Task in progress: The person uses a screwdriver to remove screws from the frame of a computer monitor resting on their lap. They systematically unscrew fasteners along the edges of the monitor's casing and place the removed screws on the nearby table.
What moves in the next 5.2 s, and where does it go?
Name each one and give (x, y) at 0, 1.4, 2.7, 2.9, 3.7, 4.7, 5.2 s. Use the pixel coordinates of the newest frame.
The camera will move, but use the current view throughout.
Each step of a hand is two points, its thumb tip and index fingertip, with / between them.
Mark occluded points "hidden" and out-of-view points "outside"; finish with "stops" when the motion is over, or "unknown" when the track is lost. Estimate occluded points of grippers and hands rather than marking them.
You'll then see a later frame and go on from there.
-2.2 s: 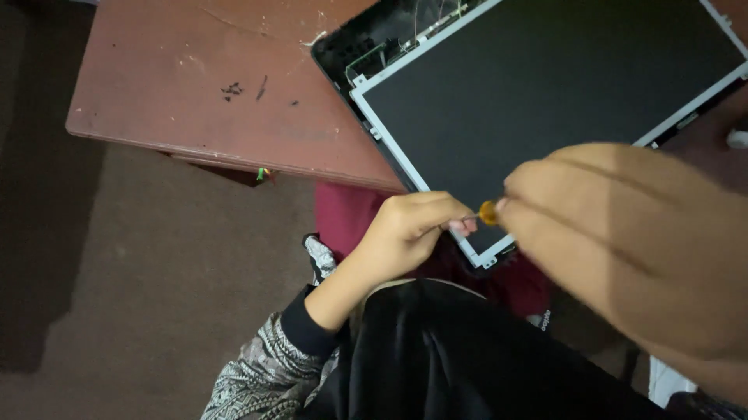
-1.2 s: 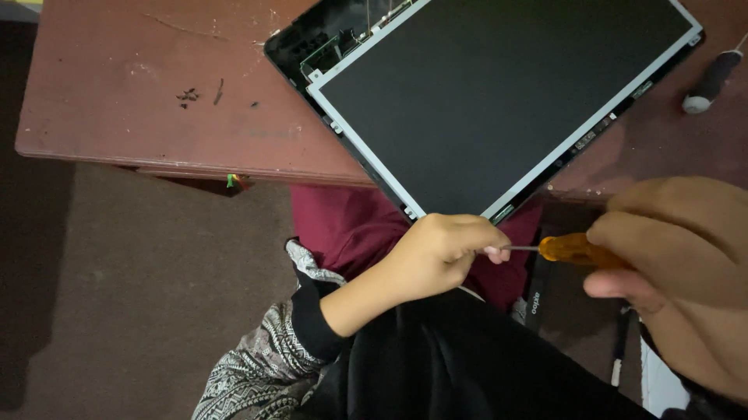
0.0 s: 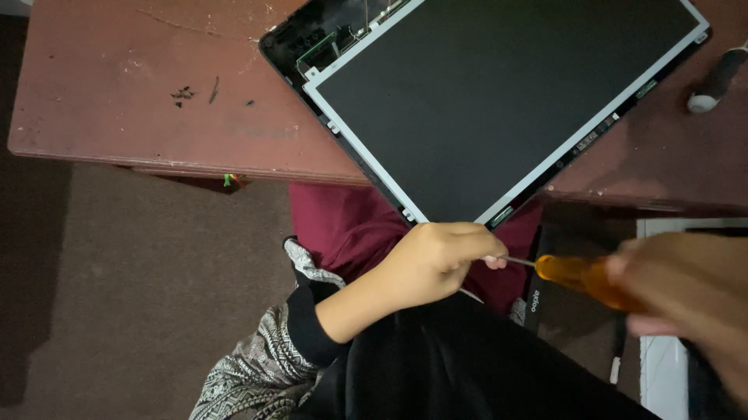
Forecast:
orange-handled screwdriver: (573, 273) (588, 264) outside outside outside outside outside
LCD monitor panel in black casing: (491, 76) (491, 76) (491, 76) (491, 76) (462, 69) (519, 37) (507, 32)
left hand: (448, 255)/(497, 263) (483, 242)/(518, 257) outside outside (682, 60)/(685, 1) outside outside
right hand: (608, 272)/(617, 227) (590, 300)/(570, 229) outside outside outside outside outside

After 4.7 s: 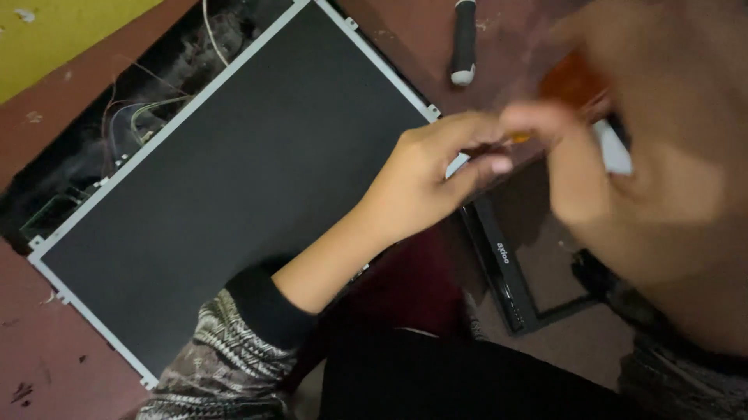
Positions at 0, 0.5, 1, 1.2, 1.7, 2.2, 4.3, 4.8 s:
orange-handled screwdriver: (559, 96) (539, 95) (551, 27) (524, 18) (523, 22) outside (516, 16) (594, 6)
left hand: (510, 167)/(516, 145) (467, 140)/(490, 158) (430, 80)/(478, 77) (420, 90)/(464, 71) (419, 89)/(462, 75) (439, 63)/(458, 70) (423, 82)/(460, 67) (446, 73)/(453, 71)
right hand: (560, 150)/(540, 79) (584, 113)/(584, 102) (556, 55)/(563, 21) outside unknown

